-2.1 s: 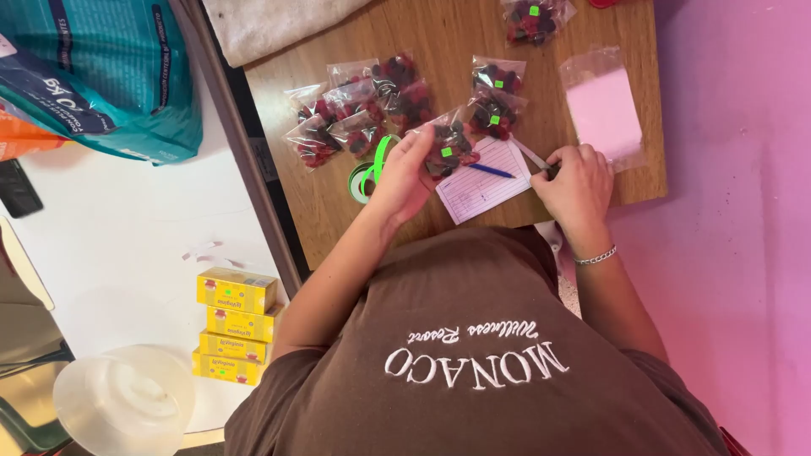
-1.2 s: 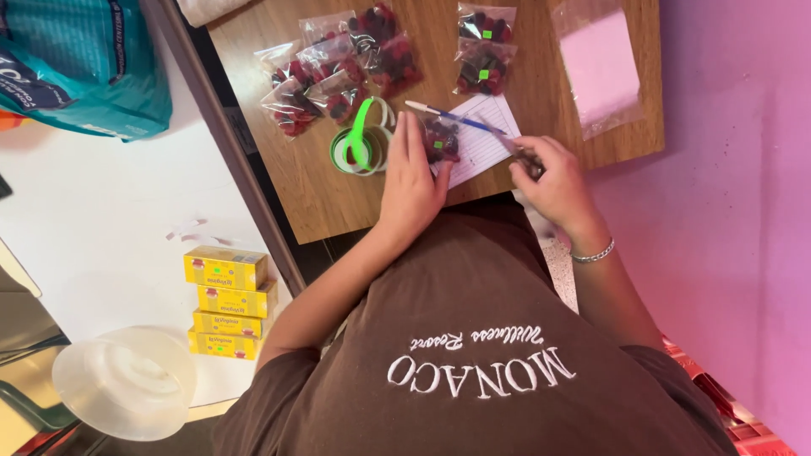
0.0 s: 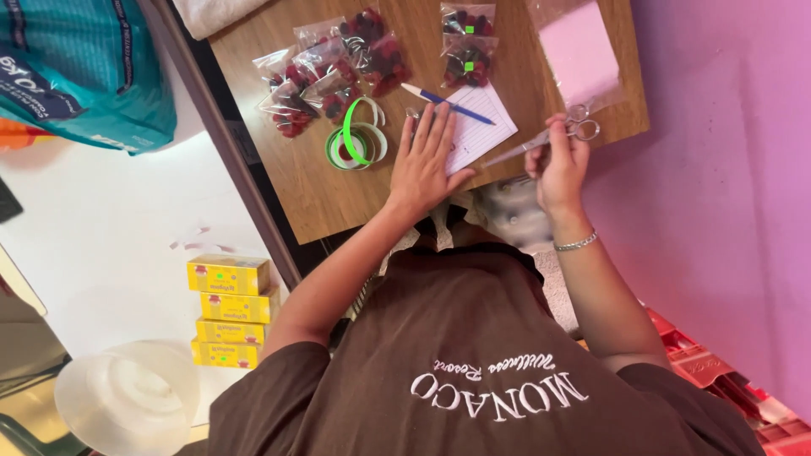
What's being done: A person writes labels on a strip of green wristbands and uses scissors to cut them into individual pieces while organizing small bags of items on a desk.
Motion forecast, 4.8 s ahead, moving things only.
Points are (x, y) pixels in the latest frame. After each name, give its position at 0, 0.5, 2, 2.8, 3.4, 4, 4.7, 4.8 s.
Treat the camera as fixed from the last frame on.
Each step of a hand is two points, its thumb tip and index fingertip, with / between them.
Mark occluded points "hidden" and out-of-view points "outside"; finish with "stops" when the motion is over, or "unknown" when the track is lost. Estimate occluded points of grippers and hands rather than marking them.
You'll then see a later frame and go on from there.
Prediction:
metal scissors: (545, 139) (518, 127) (509, 135) (501, 133) (499, 127) (500, 124) (485, 117) (484, 118)
left hand: (478, 171)/(454, 114) (446, 190)/(439, 153) (438, 166)/(437, 146) (435, 163)/(435, 147) (434, 162)/(434, 146) (431, 164)/(433, 148) (416, 152)/(415, 142) (416, 152)/(414, 140)
right hand: (562, 120)/(551, 120) (532, 114)/(515, 115) (518, 125)/(503, 127) (506, 124)/(493, 125) (509, 119)/(495, 118) (513, 115)/(500, 113) (493, 112)/(480, 111) (492, 112)/(481, 110)

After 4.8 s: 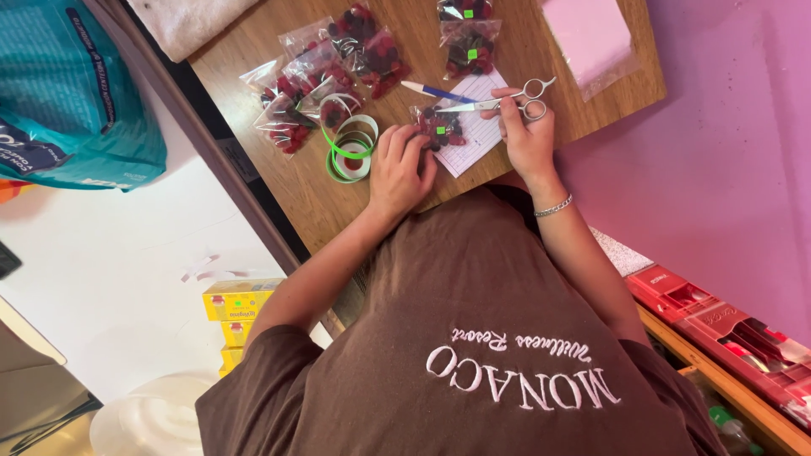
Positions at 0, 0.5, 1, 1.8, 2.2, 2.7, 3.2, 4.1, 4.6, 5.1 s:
metal scissors: (497, 104) (498, 110) (499, 114) (494, 123) (490, 121) (482, 119) (487, 115) (479, 108) (560, 99) (553, 47)
left hand: (429, 149)/(426, 138) (428, 148)/(425, 136) (422, 145)/(423, 130) (409, 150)/(422, 128) (406, 150)/(420, 128) (406, 150)/(421, 128) (405, 149)/(417, 125) (404, 149)/(415, 122) (423, 130)/(419, 98) (430, 110)/(424, 112)
right hand: (506, 97)/(492, 96) (506, 101)/(491, 102) (506, 102)/(491, 105) (495, 114)/(482, 116) (491, 114)/(478, 116) (484, 113)/(470, 111) (491, 107)/(477, 106) (483, 104)/(470, 101) (574, 66)/(554, 108) (538, 82)/(550, 48)

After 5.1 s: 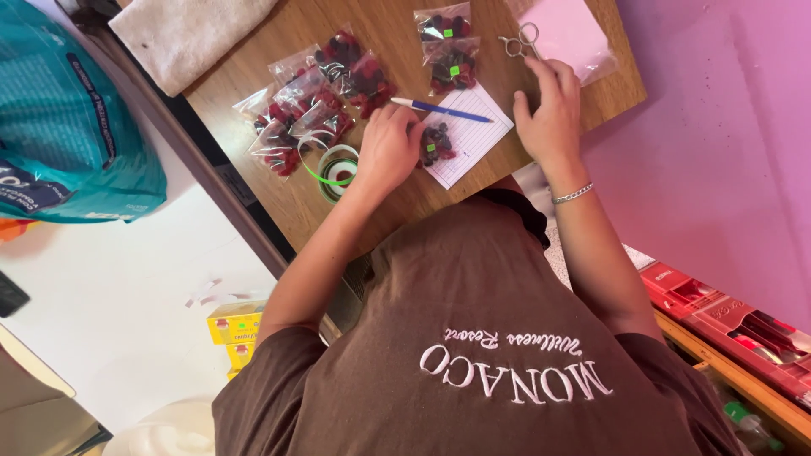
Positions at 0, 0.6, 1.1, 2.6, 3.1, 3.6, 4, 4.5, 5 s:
clear candy bag with green sticker: (435, 142) hidden hidden (397, 6) stops
metal scissors: (532, 58) (518, 70) stops
blue pen with white cap: (442, 110) (442, 110) (442, 110) (512, 97) (506, 94) (503, 96) (551, 106) (518, 124) (552, 64)
white lined notepad: (463, 134) (463, 134) (463, 134) (444, 109) (444, 104) (444, 104) (451, 106) stops
clear candy bag with green sticker: (444, 27) (443, 21) outside outside outside outside outside outside hidden
left hand: (418, 126)/(413, 128) (479, 78)/(483, 49) (451, 34)/outside (458, 198)/(463, 154) (442, 165)/(447, 146) (444, 166)/(448, 150) (420, 169)/(438, 156) (356, 161)/(334, 142) (323, 168)/(296, 154)
right hand: (520, 93)/(529, 59) (519, 96)/(519, 80) (521, 100)/(519, 87) (460, 100)/(462, 95) (453, 106)/(469, 105) (454, 106)/(469, 105) (511, 63)/(516, 82) (486, 78)/(490, 69) (496, 70)/(489, 83)

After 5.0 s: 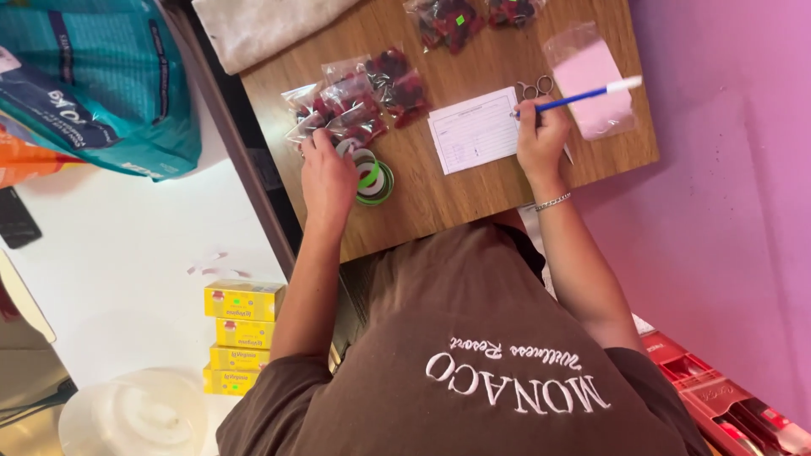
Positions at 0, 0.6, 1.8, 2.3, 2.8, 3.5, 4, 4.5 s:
blue pen with white cap: (577, 98) (562, 77) (553, 81) (550, 82) (539, 138) (535, 180) (526, 211) (513, 202)
roll of green label strip: (370, 180) (376, 175) (396, 174) (393, 178) (373, 176) stops
left hand: (348, 158)/(327, 140) (370, 161)/(349, 139) (412, 168)/(395, 130) (411, 166)/(405, 137) (431, 172)/(426, 144) (463, 191)/(467, 163) (465, 191)/(465, 186) (470, 207)/(473, 186)
right hand: (525, 98)/(517, 109) (523, 102)/(518, 121) (516, 102)/(516, 113) (515, 102)/(516, 114) (519, 100)/(515, 88) (481, 173)/(497, 173) (490, 183)/(517, 180) (496, 161)/(511, 168)

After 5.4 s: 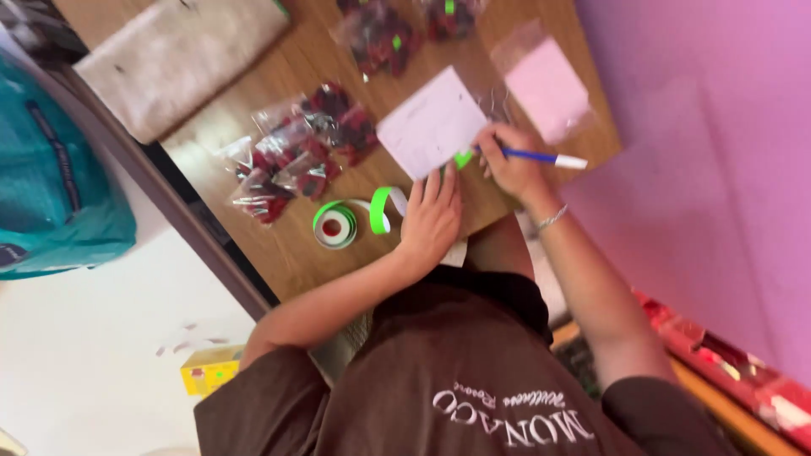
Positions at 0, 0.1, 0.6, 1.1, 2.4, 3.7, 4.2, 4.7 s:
blue pen with white cap: (535, 156) (538, 152) (533, 159) (538, 165) (527, 140) stops
left hand: (461, 200)/(455, 172) (473, 213)/(457, 170) (462, 219)/(465, 181) (466, 233)/(468, 189) (465, 217)/(468, 189) stops
right hand: (480, 133)/(477, 143) (474, 138)/(477, 143) (469, 146)/(483, 143) (460, 155)/(480, 161) (453, 156)/(477, 160) stops

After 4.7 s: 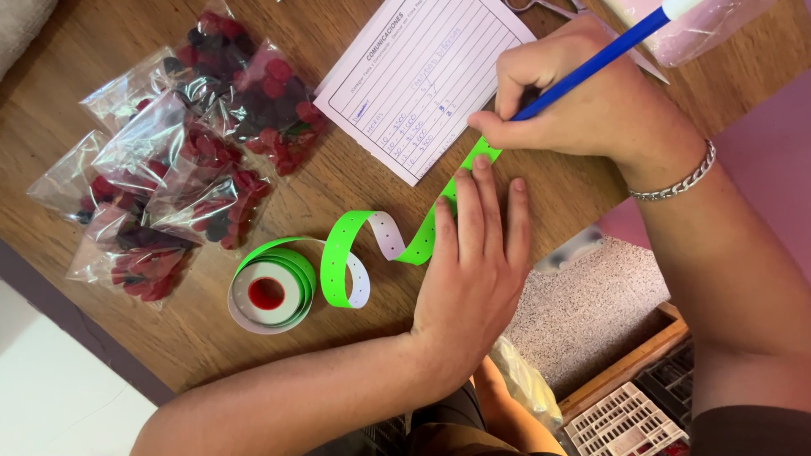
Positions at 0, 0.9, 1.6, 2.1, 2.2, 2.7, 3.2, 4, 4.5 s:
blue pen with white cap: (617, 48) (616, 55) (618, 53) (621, 45) (618, 48) (619, 49) (635, 63) (620, 78) (644, 70)
right hand: (472, 115)/(523, 122) (466, 121)/(523, 120) (473, 113)/(522, 120) (484, 107)/(525, 114) (479, 110)/(524, 113) (482, 100)/(524, 110) (488, 118)/(536, 125) (464, 152)/(522, 148) (481, 112)/(535, 129)

